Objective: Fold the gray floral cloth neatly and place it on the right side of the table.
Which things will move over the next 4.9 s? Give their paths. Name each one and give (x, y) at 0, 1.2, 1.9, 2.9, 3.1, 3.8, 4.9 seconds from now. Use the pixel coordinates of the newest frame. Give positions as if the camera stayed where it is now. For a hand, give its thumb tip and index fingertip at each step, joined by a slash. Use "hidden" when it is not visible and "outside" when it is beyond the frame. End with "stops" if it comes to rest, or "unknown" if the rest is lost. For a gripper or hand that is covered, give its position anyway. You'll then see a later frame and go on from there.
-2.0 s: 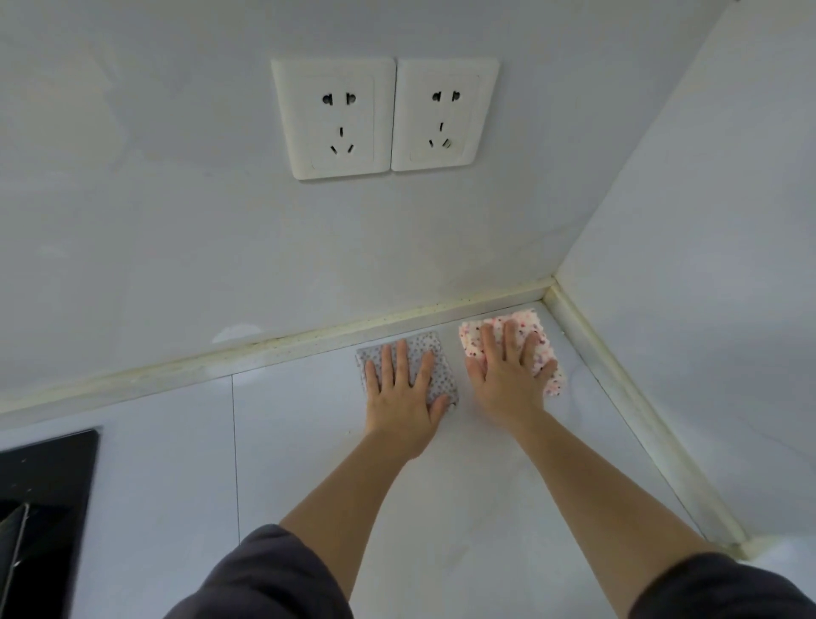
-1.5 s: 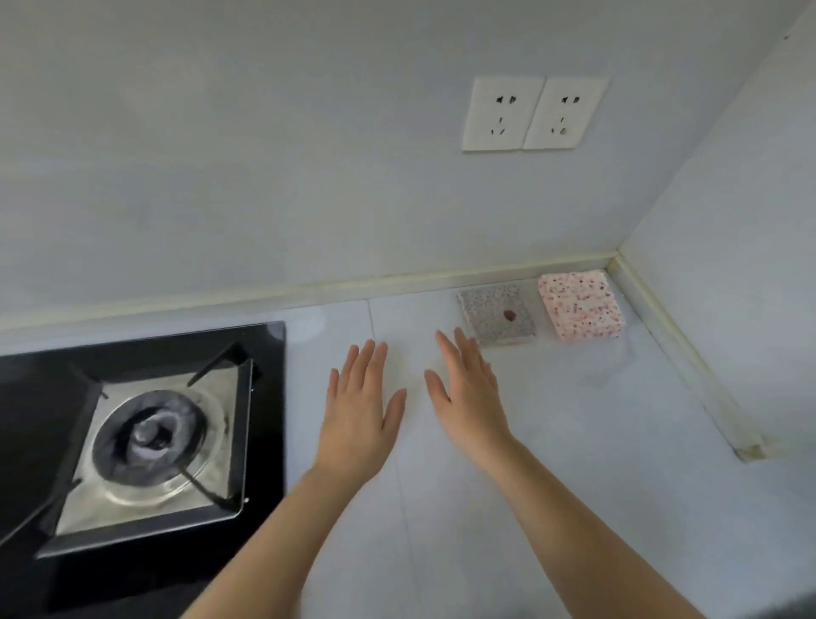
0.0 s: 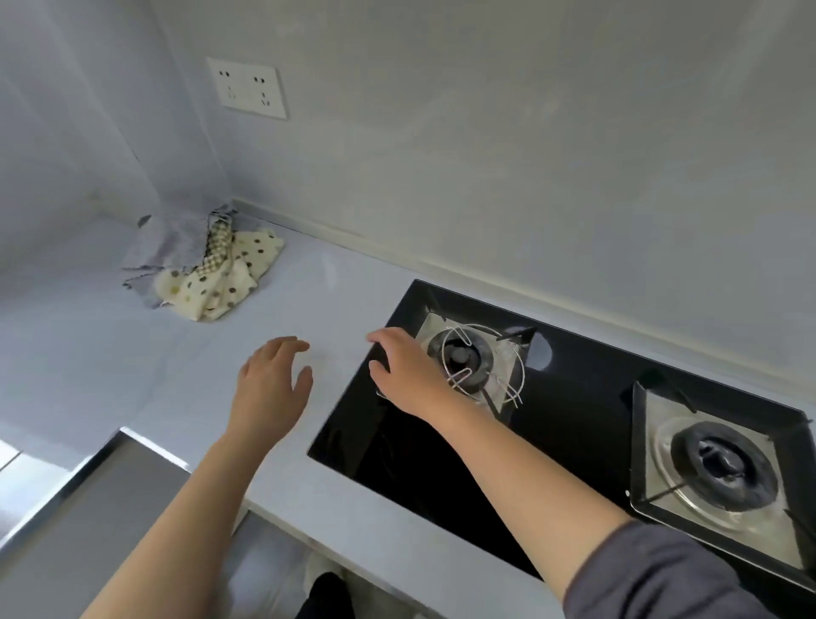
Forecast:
gray floral cloth: (176, 239) (159, 224) (127, 347) (203, 386) (200, 379) (195, 370) (188, 392)
left hand: (303, 371)/(303, 350) (165, 218)/(170, 228) (86, 271)/(104, 285) (224, 347)/(227, 347) (221, 373)/(232, 349) (203, 356)/(213, 351) (197, 331)/(186, 349)
right hand: (373, 357)/(368, 334) (208, 252)/(217, 217) (239, 334)/(239, 340) (287, 356)/(288, 348) (274, 359)/(287, 341) (289, 366)/(281, 348) (301, 354)/(297, 376)

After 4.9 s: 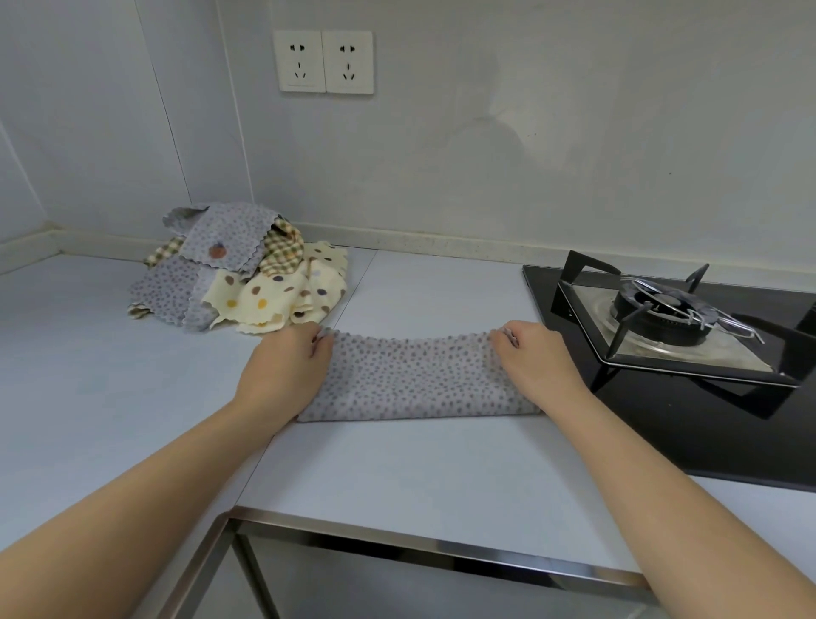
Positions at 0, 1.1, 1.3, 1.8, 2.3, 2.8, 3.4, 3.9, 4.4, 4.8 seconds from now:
gray floral cloth: (413, 378) (413, 373) (413, 373) (416, 374) (414, 373) (420, 401) (414, 396) stops
left hand: (325, 328)/(307, 361) (322, 324)/(311, 339) (326, 322)/(315, 335) (346, 327)/(344, 306) (404, 384)/(390, 342) (373, 373)/(359, 362) (333, 350)/(329, 346) (333, 355)/(340, 350) (331, 355)/(342, 351) (338, 344)/(327, 346)
right hand: (498, 330)/(519, 352) (499, 323)/(503, 327) (499, 322)/(504, 330) (488, 324)/(494, 305) (438, 370)/(440, 337) (485, 333)/(484, 346) (493, 349)/(484, 338) (496, 349)/(499, 351) (494, 358)/(486, 359) (494, 358)/(500, 361)

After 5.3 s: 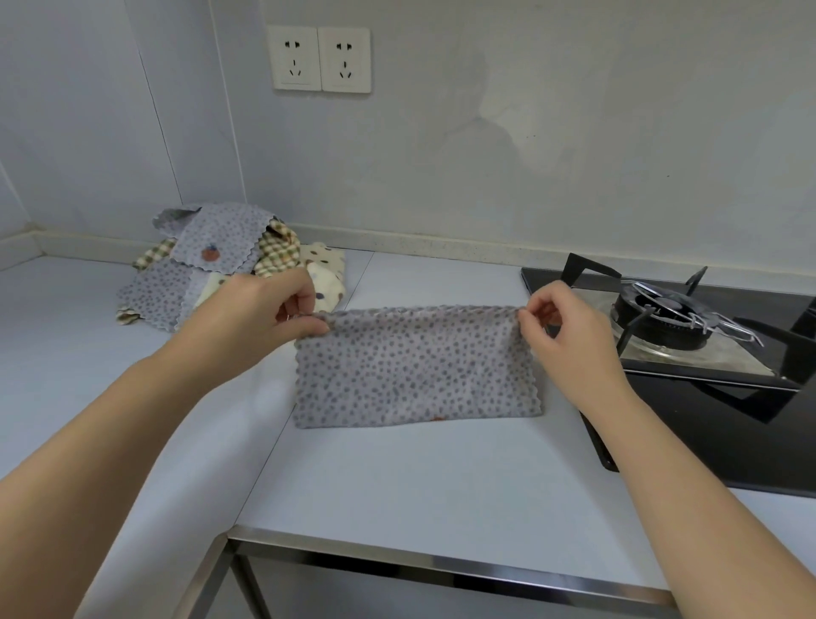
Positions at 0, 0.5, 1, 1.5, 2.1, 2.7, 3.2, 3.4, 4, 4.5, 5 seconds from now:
gray floral cloth: (416, 366) (415, 340) (419, 390) (408, 385) (423, 369) (429, 366) (428, 380) (429, 370) (415, 380) (435, 391) (419, 426)
left hand: (325, 327)/(307, 314) (326, 267)/(323, 286) (386, 363)/(386, 367) (376, 360)/(349, 357) (403, 403)/(389, 403) (400, 404)/(384, 400) (358, 382)/(376, 337) (379, 368)/(389, 367) (377, 360)/(368, 365) (436, 392)/(418, 397) (405, 410)/(366, 395)
right hand: (523, 312)/(524, 313) (530, 302)/(520, 309) (447, 367)/(448, 350) (443, 375)/(423, 348) (454, 405)/(420, 362) (468, 405)/(434, 342) (451, 373)/(419, 356) (451, 359)/(427, 354) (453, 360)/(455, 359) (455, 362)/(456, 353) (435, 380)/(453, 371)

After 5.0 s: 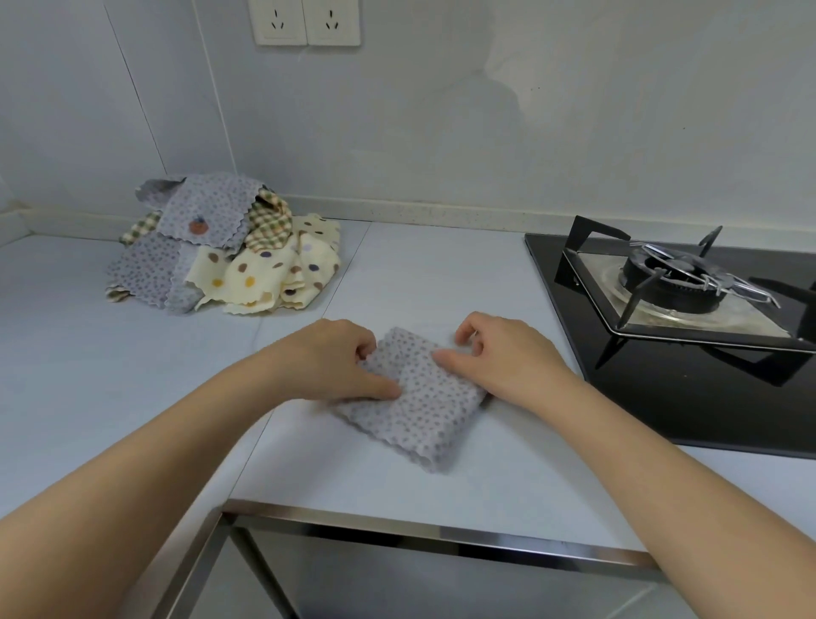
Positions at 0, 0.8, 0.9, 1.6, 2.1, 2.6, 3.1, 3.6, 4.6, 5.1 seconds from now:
gray floral cloth: (418, 397) (377, 367) (374, 364) (398, 362) (434, 340) (405, 343) (431, 321) (429, 312) (430, 369) (441, 382)
left hand: (403, 381)/(363, 367) (393, 282)/(393, 282) (400, 273)/(389, 277) (374, 305)/(366, 299) (418, 322)/(409, 318) (387, 281)/(381, 291) (380, 318)/(387, 306) (391, 329)/(400, 297) (374, 403)/(378, 404) (402, 364)/(405, 371)
right hand: (434, 350)/(454, 341) (422, 345)/(429, 328) (421, 349)/(427, 335) (433, 337)/(462, 332) (451, 290)/(447, 290) (429, 322)/(439, 327) (465, 290)/(469, 264) (464, 300)/(469, 293) (448, 296)/(453, 318) (430, 323)/(432, 350)

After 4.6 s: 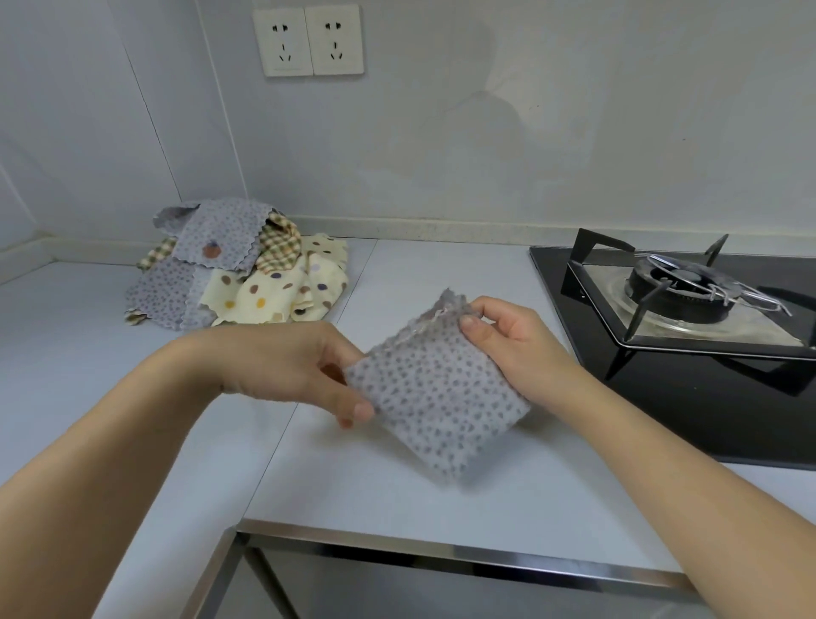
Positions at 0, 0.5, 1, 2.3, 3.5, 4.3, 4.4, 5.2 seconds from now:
gray floral cloth: (437, 387) (448, 400) (450, 385) (436, 344) (647, 100) outside outside outside
left hand: (383, 422)/(386, 423) (408, 385)/(411, 391) (401, 374)/(396, 365) (390, 302)/(395, 316) (596, 92)/(618, 134) outside outside outside
right hand: (453, 314)/(459, 336) (437, 341)/(439, 367) (456, 322)/(457, 345) (469, 304)/(469, 290) (739, 177)/(656, 178) outside outside outside

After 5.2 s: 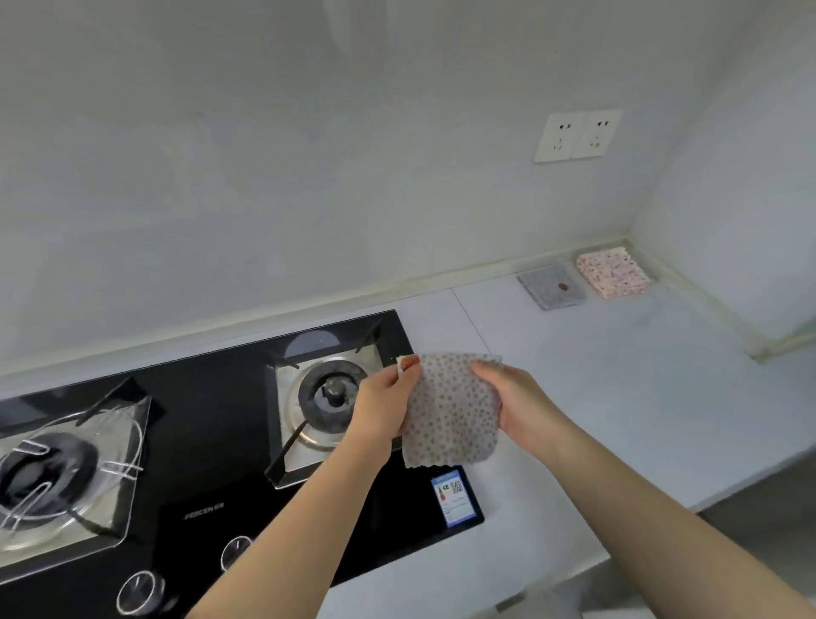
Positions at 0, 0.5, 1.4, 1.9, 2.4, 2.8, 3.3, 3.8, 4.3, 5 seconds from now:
gray floral cloth: (449, 410) (577, 328) (555, 281) (551, 281) (562, 281) (562, 281) hidden hidden hidden hidden
left hand: (417, 361)/(427, 375) (546, 306)/(554, 314) (536, 263)/(527, 269) (553, 285)/(534, 271) (507, 334)/(499, 320) (342, 524)/(335, 494) outside outside outside outside
right hand: (470, 364)/(458, 368) (588, 293)/(584, 312) (562, 263)/(567, 255) (559, 279)/(549, 266) (538, 308)/(527, 297) (386, 464)/(369, 432) (46, 609)/(26, 578) outside outside outside

